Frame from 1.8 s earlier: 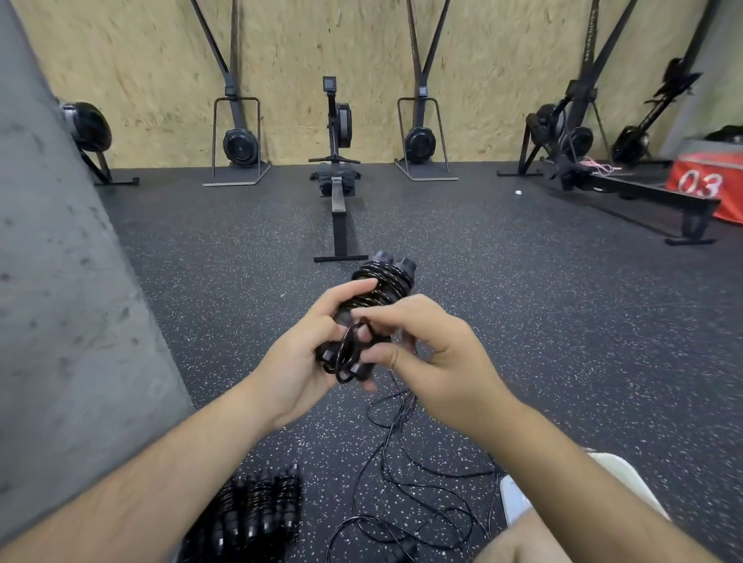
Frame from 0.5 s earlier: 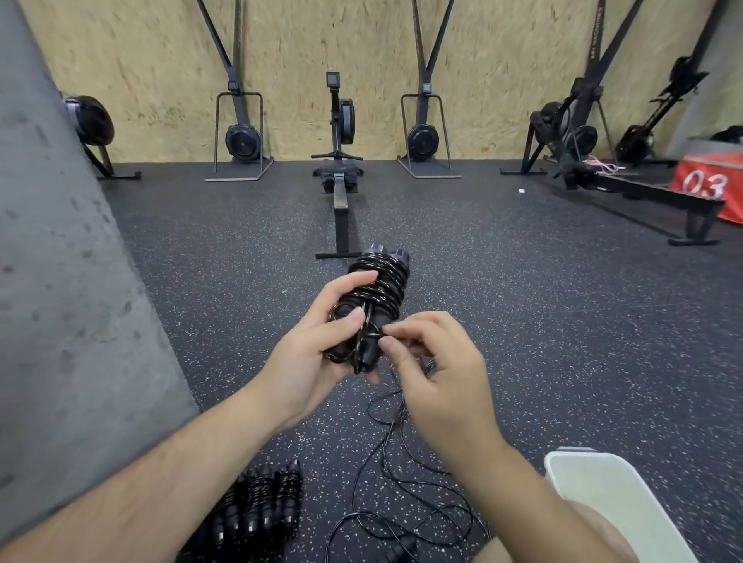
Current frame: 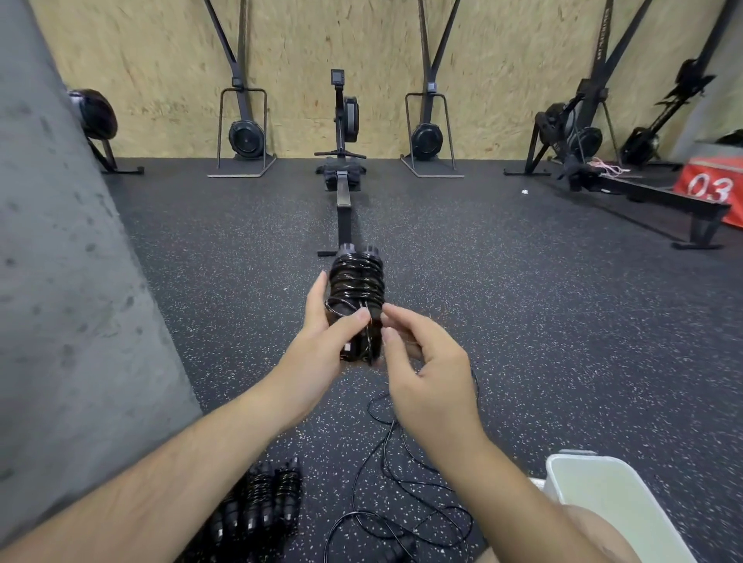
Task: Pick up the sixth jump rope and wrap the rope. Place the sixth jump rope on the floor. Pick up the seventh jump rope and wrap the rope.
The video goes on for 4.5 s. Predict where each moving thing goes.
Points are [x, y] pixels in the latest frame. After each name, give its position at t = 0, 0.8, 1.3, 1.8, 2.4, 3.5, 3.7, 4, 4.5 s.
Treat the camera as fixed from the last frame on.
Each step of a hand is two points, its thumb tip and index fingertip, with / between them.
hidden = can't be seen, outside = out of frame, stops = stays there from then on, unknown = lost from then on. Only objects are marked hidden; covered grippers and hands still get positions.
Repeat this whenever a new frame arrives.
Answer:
black jump rope: [356, 297] [317, 344] [314, 468] [315, 487] stops
black jump rope: [401, 546] [401, 546] [401, 546] [401, 546] [352, 541] [360, 443] [335, 407] [318, 414] [324, 364]
left hand: [376, 315]/[335, 265] [310, 355]/[294, 330] [306, 474]/[300, 452] [315, 522]/[320, 507] [337, 555]/[338, 560] [380, 330]/[387, 344] [356, 309]/[364, 320] [351, 336]/[353, 345] [349, 325]/[348, 322]
right hand: [390, 332]/[381, 307] [309, 364]/[320, 346] [310, 476]/[323, 466] [345, 498]/[342, 490] [366, 558]/[362, 562] [367, 260]/[371, 272] [344, 278]/[346, 285] [346, 273]/[349, 276] [336, 289]/[335, 296]

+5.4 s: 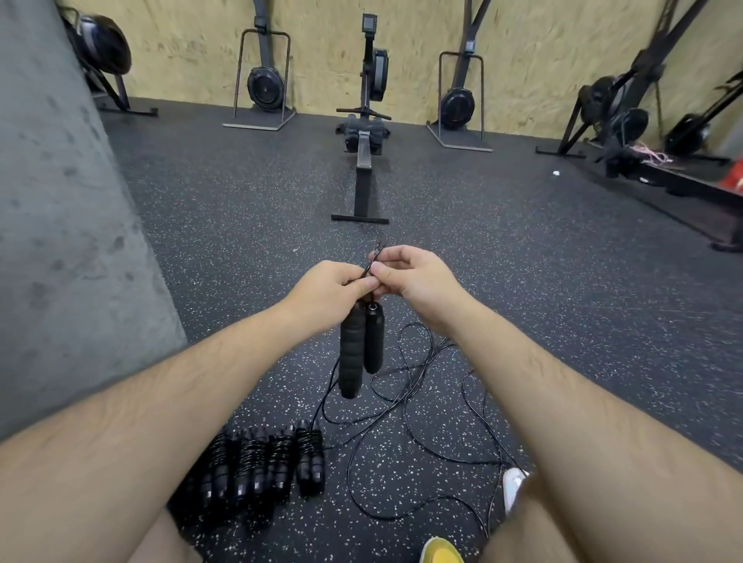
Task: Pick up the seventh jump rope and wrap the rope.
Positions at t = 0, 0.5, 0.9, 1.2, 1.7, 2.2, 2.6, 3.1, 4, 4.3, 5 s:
black jump rope: [361, 340] [344, 347] [352, 295] [349, 285] [347, 277] [348, 248] [350, 247] [310, 265] [325, 250] [322, 260] [332, 266]
left hand: [375, 278]/[362, 304] [354, 265]/[358, 286] [321, 239]/[337, 252] [311, 252]/[293, 274] [338, 294]/[334, 262] [337, 260]/[322, 238] [346, 272]/[352, 223] [304, 292]/[312, 232] [333, 281]/[317, 241] [324, 297]/[320, 263] [327, 296]/[325, 225]
right hand: [374, 271]/[373, 265] [360, 293]/[365, 274] [324, 319]/[365, 261] [356, 310]/[368, 269] [353, 298]/[367, 260] [354, 267]/[421, 212] [257, 321]/[252, 310] [357, 270]/[344, 291] [355, 221]/[354, 238] [335, 259]/[346, 259] [349, 289]/[382, 262]

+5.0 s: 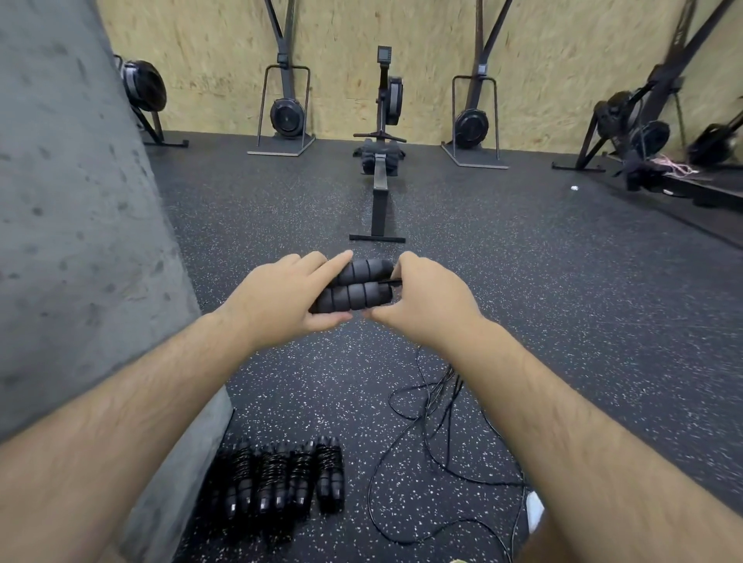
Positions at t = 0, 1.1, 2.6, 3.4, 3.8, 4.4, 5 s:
black jump rope: [351, 286] [349, 302] [339, 288] [363, 307] [345, 293] [369, 323] [351, 295]
left hand: [346, 313]/[344, 248] [348, 324]/[340, 271] [339, 309]/[344, 257] [338, 320]/[358, 260] [306, 314]/[326, 258] [367, 343]/[374, 291] [347, 313]/[356, 266]
right hand: [367, 307]/[396, 282] [362, 323]/[374, 302] [355, 325]/[369, 344] [399, 321]/[386, 329] [346, 330]/[366, 351] [395, 291]/[400, 313] [352, 334]/[362, 352]

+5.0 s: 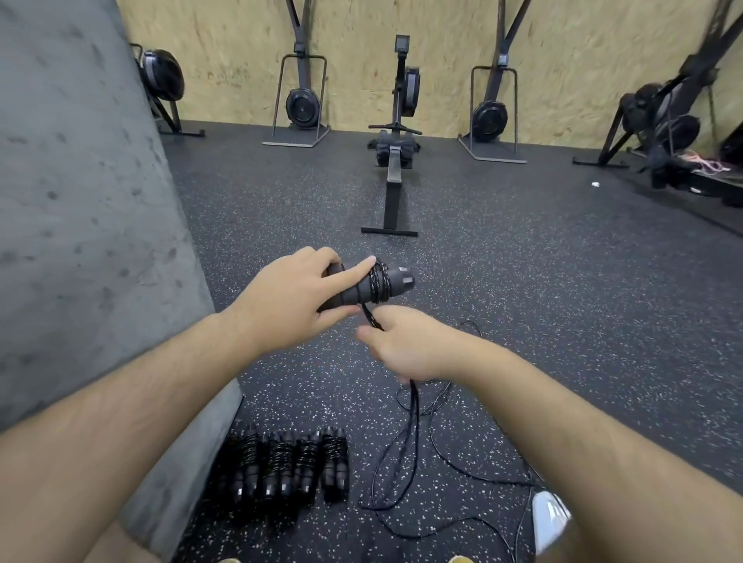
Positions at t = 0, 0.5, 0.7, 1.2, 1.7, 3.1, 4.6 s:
black jump rope: [360, 287] [378, 320] [389, 321] [393, 319] [372, 296] [348, 271] [356, 272]
left hand: [355, 305]/[365, 258] [374, 341]/[384, 293] [382, 343]/[387, 281] [377, 331]/[390, 287] [372, 263]/[362, 249] [354, 294]/[336, 260] [359, 291]/[341, 243]
right hand: [359, 327]/[369, 345] [392, 278]/[396, 282] [411, 275]/[402, 294] [403, 263]/[402, 309] [389, 253]/[412, 295] [347, 330]/[369, 348] [373, 307]/[381, 323]

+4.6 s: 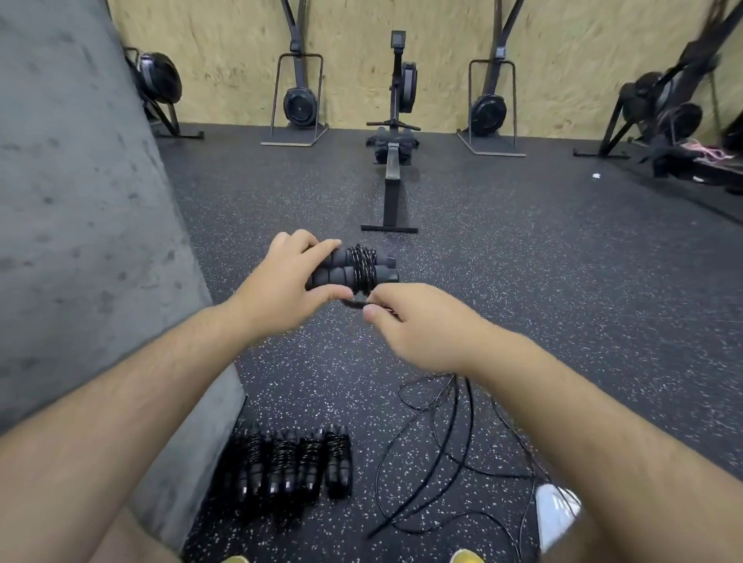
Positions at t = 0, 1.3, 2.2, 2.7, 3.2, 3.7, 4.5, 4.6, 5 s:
black jump rope: [351, 269] [348, 292] [358, 262] [345, 323] [410, 298] [361, 229] [366, 226] [363, 226] [376, 248]
left hand: [354, 288]/[336, 241] [337, 312]/[342, 259] [346, 283]/[328, 228] [341, 327]/[357, 305] [372, 321]/[405, 277] [334, 221]/[380, 252] [331, 224]/[371, 244] [329, 226]/[370, 248] [351, 251]/[382, 266]
right hand: [368, 304]/[376, 320] [372, 294]/[384, 306] [348, 319]/[362, 337] [337, 302]/[337, 303] [397, 267]/[397, 272] [383, 260]/[372, 265] [398, 243]/[379, 256] [395, 246]/[376, 258] [402, 279]/[376, 278]

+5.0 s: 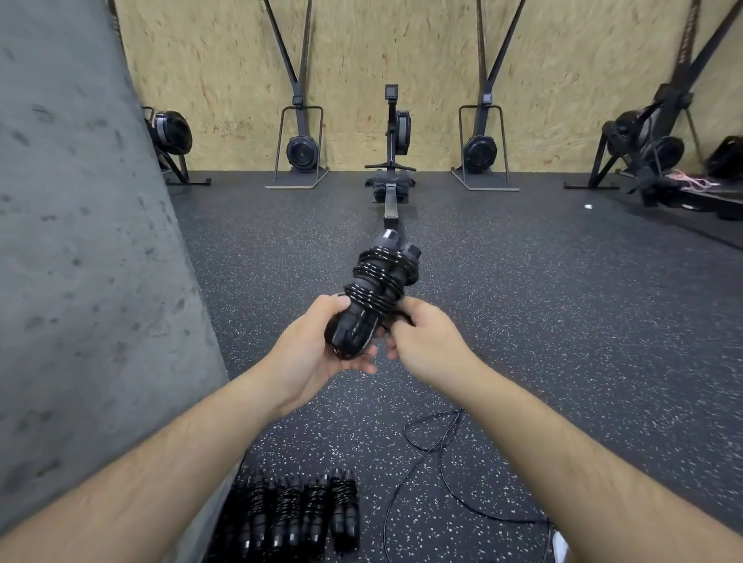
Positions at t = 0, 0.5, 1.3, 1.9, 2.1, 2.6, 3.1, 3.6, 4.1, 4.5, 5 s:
black jump rope: [374, 296] [372, 292] [362, 270] [350, 274] [348, 270] [356, 277] [359, 274] [368, 274] [371, 285] [372, 279] [377, 280]
left hand: [350, 300]/[379, 312] [341, 300]/[355, 278] [330, 270]/[337, 263] [332, 282]/[339, 268] [332, 282]/[338, 273] [359, 282]/[361, 264] [362, 289]/[351, 267] [365, 287]/[362, 274] [369, 290]/[375, 281] [370, 285]/[368, 281] [378, 294]/[379, 288]
right hand: [399, 323]/[374, 323] [380, 323]/[369, 320] [379, 295]/[372, 259] [356, 307]/[348, 283] [354, 304]/[348, 287] [372, 295]/[363, 285] [373, 300]/[372, 289] [383, 290]/[385, 290] [385, 299]/[393, 300] [385, 299]/[387, 300] [391, 292]/[407, 270]

